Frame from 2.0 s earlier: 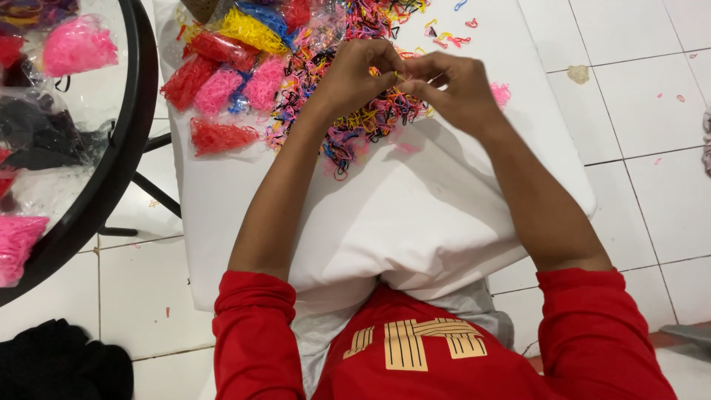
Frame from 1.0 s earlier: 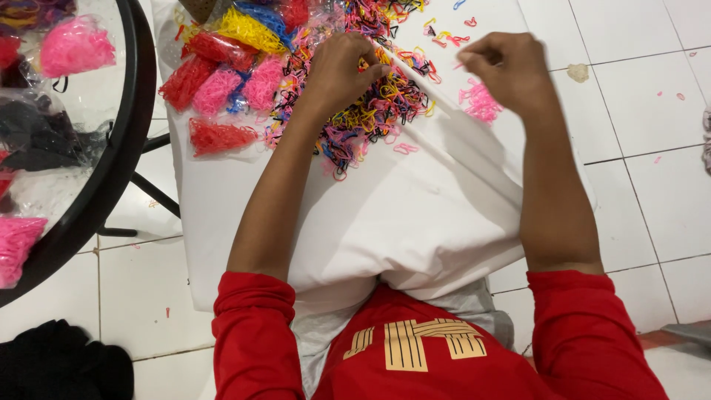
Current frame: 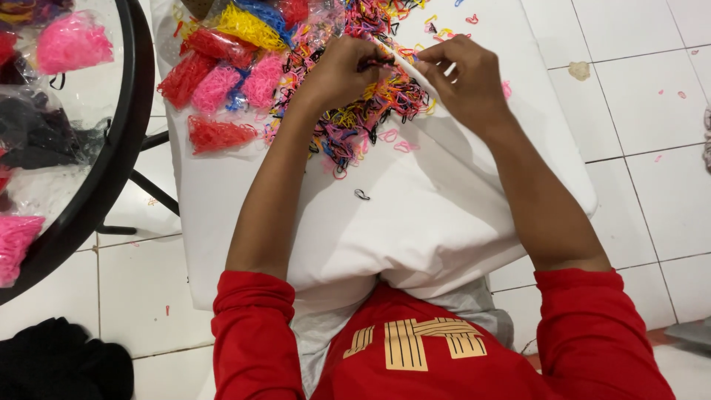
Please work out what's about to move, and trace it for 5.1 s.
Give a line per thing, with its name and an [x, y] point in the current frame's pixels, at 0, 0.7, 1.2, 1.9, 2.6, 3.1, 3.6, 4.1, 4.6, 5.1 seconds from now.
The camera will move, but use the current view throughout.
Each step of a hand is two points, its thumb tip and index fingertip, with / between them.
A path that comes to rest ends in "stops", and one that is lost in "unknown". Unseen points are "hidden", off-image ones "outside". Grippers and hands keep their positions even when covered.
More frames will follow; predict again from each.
left hand: [393, 70]/[376, 76] [377, 65]/[375, 79] [373, 72]/[367, 82] [372, 59]/[382, 50] [396, 88]/[392, 92] [371, 75]/[366, 58] [394, 115]/[399, 65] [378, 94]/[380, 94] [384, 62]/[377, 68] [388, 81]/[366, 81]
right hand: [419, 64]/[421, 60] [376, 102]/[386, 82] [376, 96]/[380, 87] [401, 67]/[403, 67] [408, 58]/[411, 65] [480, 58]/[484, 57] [460, 68]/[462, 66] [404, 98]/[395, 86] [408, 69]/[402, 55] [404, 65]/[403, 55]

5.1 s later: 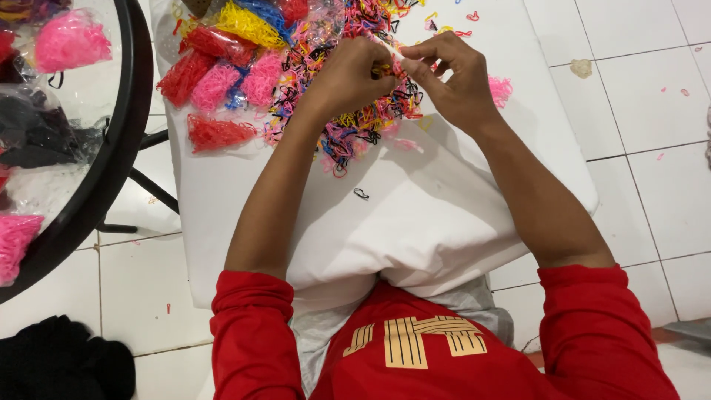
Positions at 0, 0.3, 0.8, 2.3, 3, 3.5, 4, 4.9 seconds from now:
left hand: [389, 80]/[367, 79] [399, 81]/[370, 85] [396, 84]/[371, 83] [392, 59]/[378, 77] [392, 52]/[386, 74] [387, 36]/[390, 57] [393, 56]/[395, 58] [383, 46]/[350, 67]
right hand: [405, 64]/[404, 54] [396, 73]/[407, 73] [395, 76]/[406, 72] [415, 63]/[422, 70] [428, 81]/[433, 82] [514, 53]/[504, 61] [404, 74]/[409, 72] [406, 67]/[417, 75]

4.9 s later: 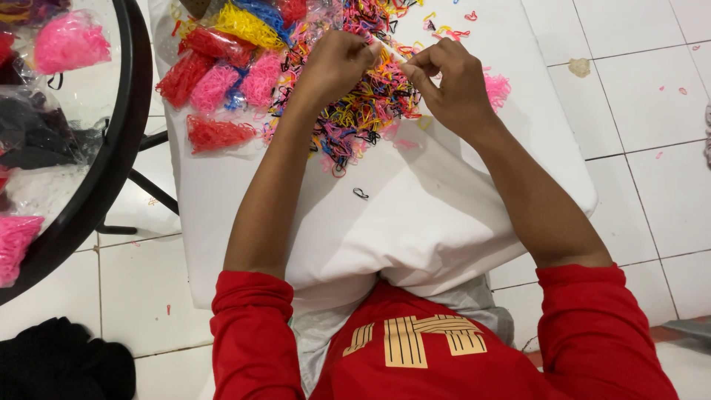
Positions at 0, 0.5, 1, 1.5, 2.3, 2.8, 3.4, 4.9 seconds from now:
small pink rubber band: hidden hidden hidden hidden hidden [390, 81] [397, 63] [494, 63]
left hand: [381, 46]/[349, 67] [387, 90]/[367, 57] [363, 116]/[373, 85] [367, 73]/[360, 74] [370, 79]/[373, 72] [393, 102]/[377, 88] [410, 108]/[391, 102] [381, 78]/[368, 79]
right hand: [404, 67]/[416, 74] [488, 41]/[497, 52] [460, 58]/[480, 75] [409, 64]/[415, 65] [387, 109]/[381, 94] [394, 78]/[395, 84] [401, 63]/[400, 68] [495, 65]/[498, 69]

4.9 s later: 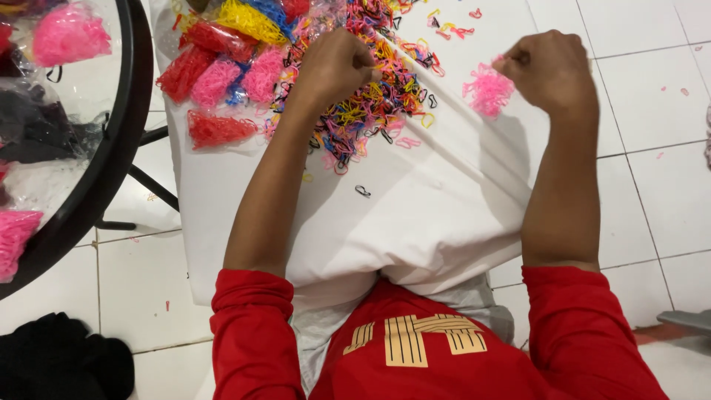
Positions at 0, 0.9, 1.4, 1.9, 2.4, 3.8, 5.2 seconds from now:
bunch of multicolored rubber bands: hidden [385, 82] [378, 53] [369, 53] [380, 68] [364, 59] hidden
left hand: [382, 75]/[369, 76] [373, 112]/[380, 71] [360, 64]/[378, 55] [382, 60]/[384, 60] [392, 83]/[391, 77] [367, 68]/[373, 56] [390, 82]/[375, 88]
right hand: [498, 63]/[501, 67] [393, 105]/[392, 65] [405, 65]/[398, 45] [429, 72]/[403, 56] [397, 68]/[392, 60] [506, 48]/[510, 57] [403, 53]/[405, 56]

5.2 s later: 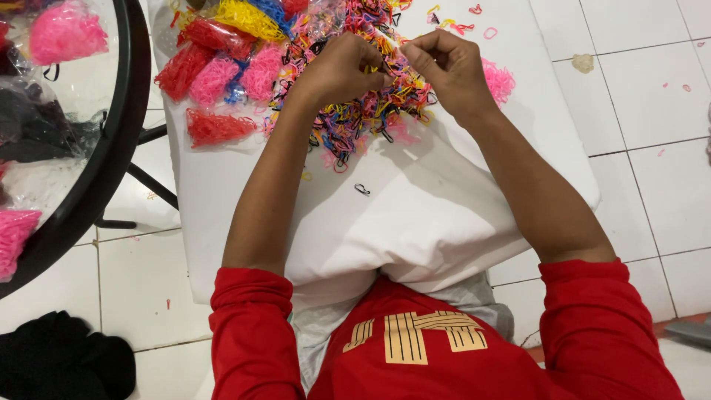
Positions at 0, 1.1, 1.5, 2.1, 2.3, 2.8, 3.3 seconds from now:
small pink rubber band: hidden [394, 68] [404, 56] [499, 61] hidden hidden hidden
left hand: [391, 81]/[376, 88] [387, 71]/[379, 82] [388, 66]/[383, 72] [384, 66]/[382, 72] [385, 67]/[384, 73] [387, 70]/[391, 76] [394, 65]/[391, 69]
right hand: [405, 52]/[407, 55] [399, 72]/[396, 62] [411, 58]/[409, 58] [526, 55]/[503, 63] [521, 64]/[516, 60] [402, 79]/[407, 73] [402, 64]/[407, 65]

